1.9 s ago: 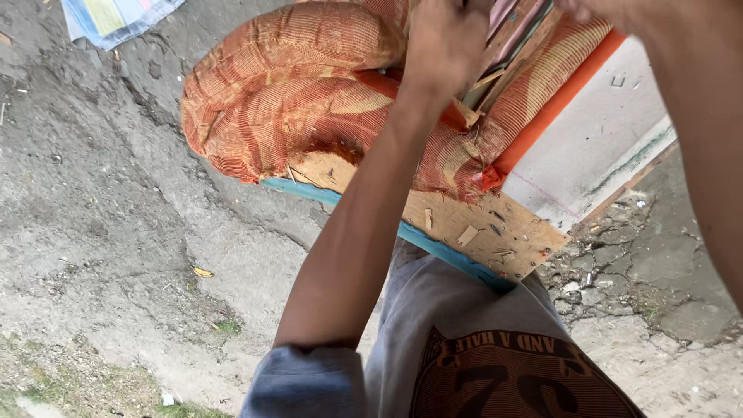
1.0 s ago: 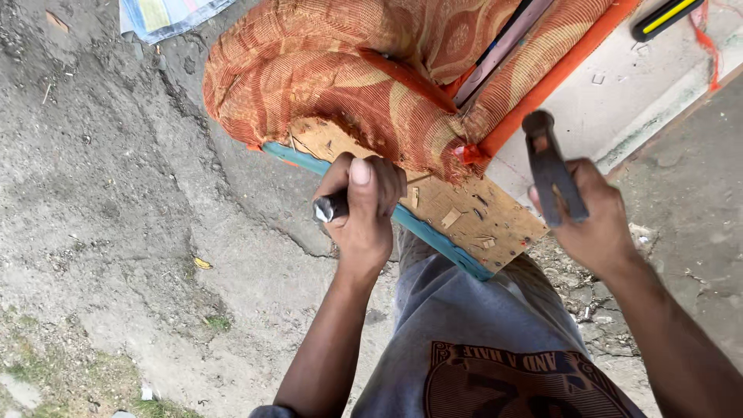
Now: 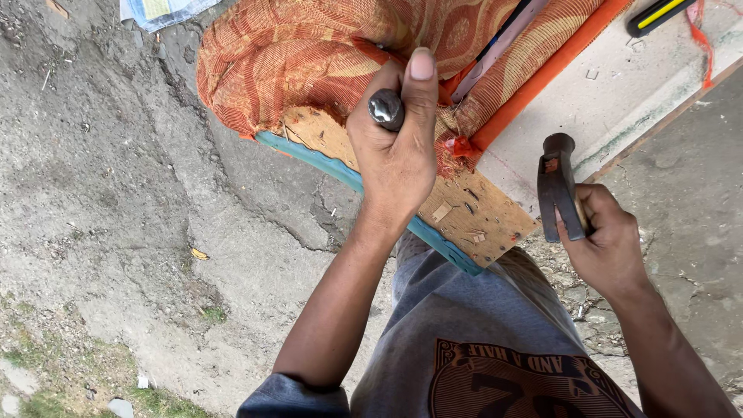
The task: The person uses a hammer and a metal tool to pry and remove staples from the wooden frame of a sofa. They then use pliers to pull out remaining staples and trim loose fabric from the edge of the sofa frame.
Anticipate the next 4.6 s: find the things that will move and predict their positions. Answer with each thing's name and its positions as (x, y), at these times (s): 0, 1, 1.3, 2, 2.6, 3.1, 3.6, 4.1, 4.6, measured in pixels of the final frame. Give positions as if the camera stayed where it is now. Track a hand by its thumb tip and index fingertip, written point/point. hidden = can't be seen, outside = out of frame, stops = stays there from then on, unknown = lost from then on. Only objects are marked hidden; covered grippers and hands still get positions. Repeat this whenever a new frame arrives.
claw hammer with wooden handle: (563, 192) outside outside (671, 46) (563, 201) (480, 214) (486, 202) stops
long screwdriver with dark handle: (391, 116) (524, 54) (526, 71) (434, 65) (467, 53) (393, 169) (355, 153) (359, 160) (353, 154)
left hand: (422, 65)/(421, 125) (558, 49)/(538, 51) (555, 59)/(539, 51) outside (503, 37)/(468, 67) (414, 172)/(401, 151) (409, 146)/(417, 130) (422, 171)/(429, 149) (422, 159)/(425, 147)
right hand: (555, 209)/(564, 201) (692, 111)/(693, 88) (695, 47)/(695, 16) (616, 102)/(603, 104) (537, 235)/(546, 211) (467, 219)/(474, 191) (476, 212)/(483, 186) (471, 187)/(490, 156) (542, 172)/(559, 150)

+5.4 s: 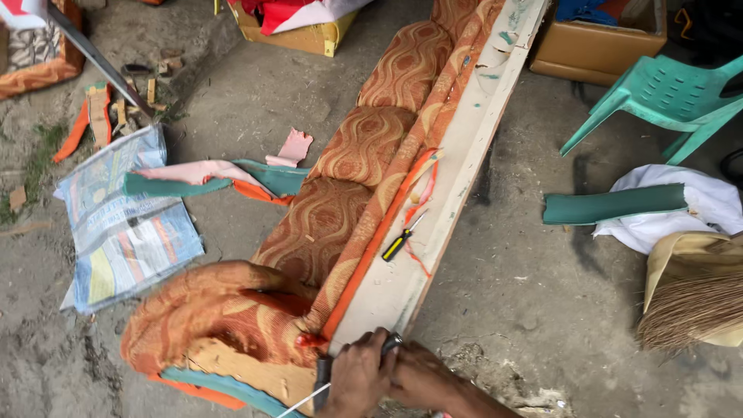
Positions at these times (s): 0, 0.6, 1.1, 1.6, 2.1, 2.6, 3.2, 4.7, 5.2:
long screwdriver with dark handle: (342, 379) (454, 294) (554, 101) (523, 37) (454, 152) (458, 140) (464, 124) hidden hidden
left hand: (390, 349)/(385, 345) (442, 296)/(431, 282) (523, 136)/(509, 117) (460, 69)/(447, 68) (430, 167)/(422, 172) (425, 124)/(416, 130) (431, 120)/(419, 124) (505, 5)/outside (520, 7)/(516, 4)
right hand: (391, 387)/(387, 369) (485, 328)/(478, 300) (537, 154)/(539, 100) (516, 119)/(515, 121) (481, 115)/(470, 117) (484, 66)/(478, 64) outside outside outside

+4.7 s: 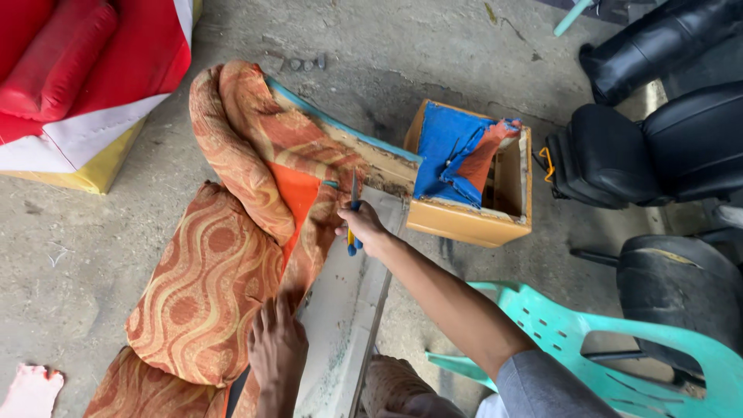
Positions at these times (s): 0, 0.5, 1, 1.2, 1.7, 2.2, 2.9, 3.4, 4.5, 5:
blue and yellow long-nose pliers: (354, 217) (371, 213) (303, 180) (301, 186) (325, 266) (337, 344) (332, 325) (331, 329) (323, 357) (338, 336)
left hand: (294, 319)/(278, 296) (313, 346)/(309, 330) (274, 329)/(272, 329) (275, 333)/(275, 328) (368, 339)/(351, 332) (312, 371)/(304, 369) (284, 317)/(275, 318) (283, 314)/(276, 317) (260, 356)/(240, 354) (340, 326)/(348, 317)
right hand: (341, 210)/(345, 211) (363, 207)/(365, 209) (298, 181)/(299, 173) (304, 181)/(296, 174) (349, 268)/(329, 266) (366, 347)/(343, 344) (365, 317)/(352, 301) (364, 323)/(348, 299) (339, 334)/(329, 355) (364, 323)/(361, 317)

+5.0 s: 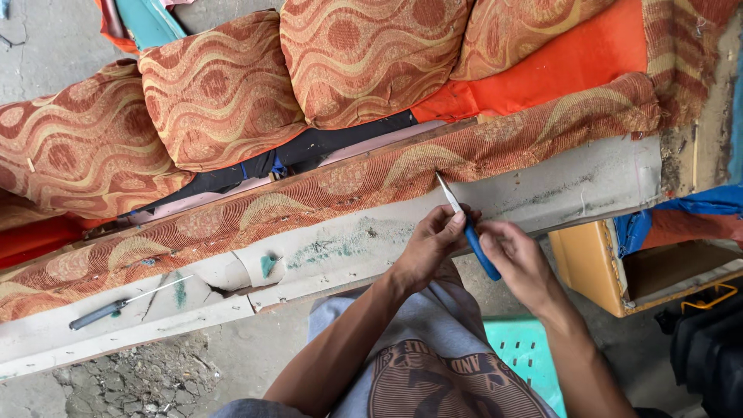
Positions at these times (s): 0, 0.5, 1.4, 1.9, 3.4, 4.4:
blue and yellow long-nose pliers: (467, 226) (448, 226) (436, 235) (438, 213) (432, 224) (454, 210)
left hand: (461, 214)/(469, 213) (464, 207)/(438, 211) (440, 211)/(438, 209) (432, 199)/(438, 190) (432, 210)/(435, 211) (400, 203)/(404, 193)
right hand: (482, 238)/(478, 227) (460, 238)/(447, 251) (444, 259)/(440, 258) (441, 240)/(448, 223) (427, 250)/(431, 242) (457, 233)/(471, 210)

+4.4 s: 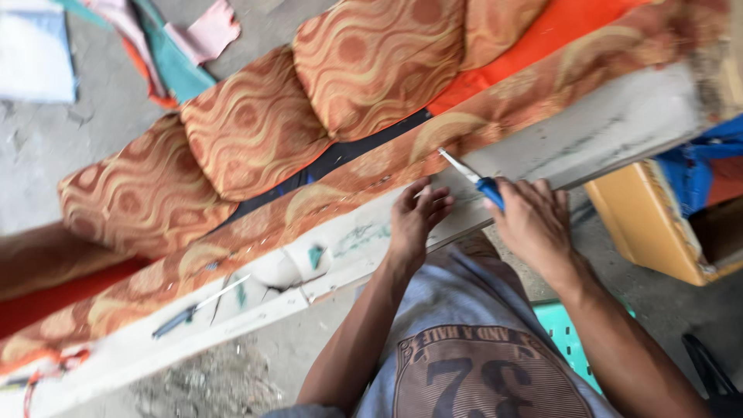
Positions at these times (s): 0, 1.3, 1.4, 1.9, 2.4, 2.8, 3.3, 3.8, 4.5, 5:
blue and yellow long-nose pliers: (479, 183) (460, 192) (457, 194) (449, 211) (463, 226) (444, 234) (424, 219) (420, 216) (418, 207) (420, 216)
left hand: (426, 189)/(429, 181) (440, 206)/(445, 200) (438, 203)/(441, 196) (445, 187)/(455, 192) (463, 205)/(452, 208) (326, 165)/(333, 157) (349, 215)/(343, 203) (379, 234)/(376, 224) (396, 196)/(402, 200) (410, 187)/(413, 195)
right hand: (487, 205)/(498, 181) (464, 213)/(475, 198) (453, 215)/(460, 212) (458, 209)/(444, 227) (470, 262)/(459, 265) (459, 258)/(456, 273) (443, 233)/(429, 249) (437, 228)/(419, 244) (417, 240)/(439, 200) (437, 211)/(416, 228)

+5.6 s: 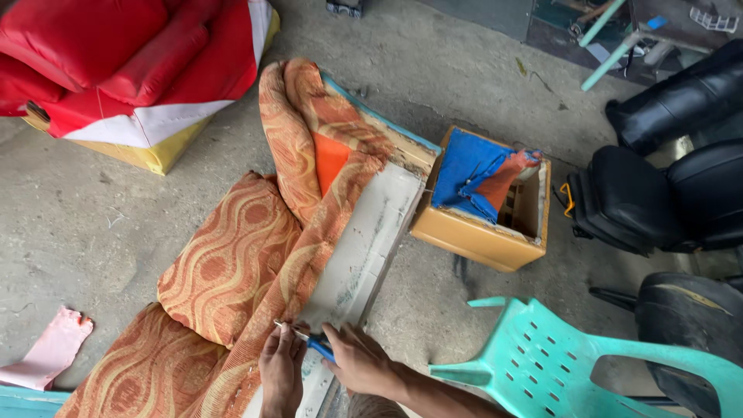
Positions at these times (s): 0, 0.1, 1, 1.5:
blue and yellow long-nose pliers: (311, 341) (318, 347) (325, 346) (325, 354)
left hand: (283, 331)/(293, 326) (279, 327)/(291, 326) (211, 351)/(206, 338) (273, 380)/(263, 369)
right hand: (326, 365)/(325, 325) (327, 366)/(328, 335) (329, 366)/(337, 368) (336, 357)/(339, 370)

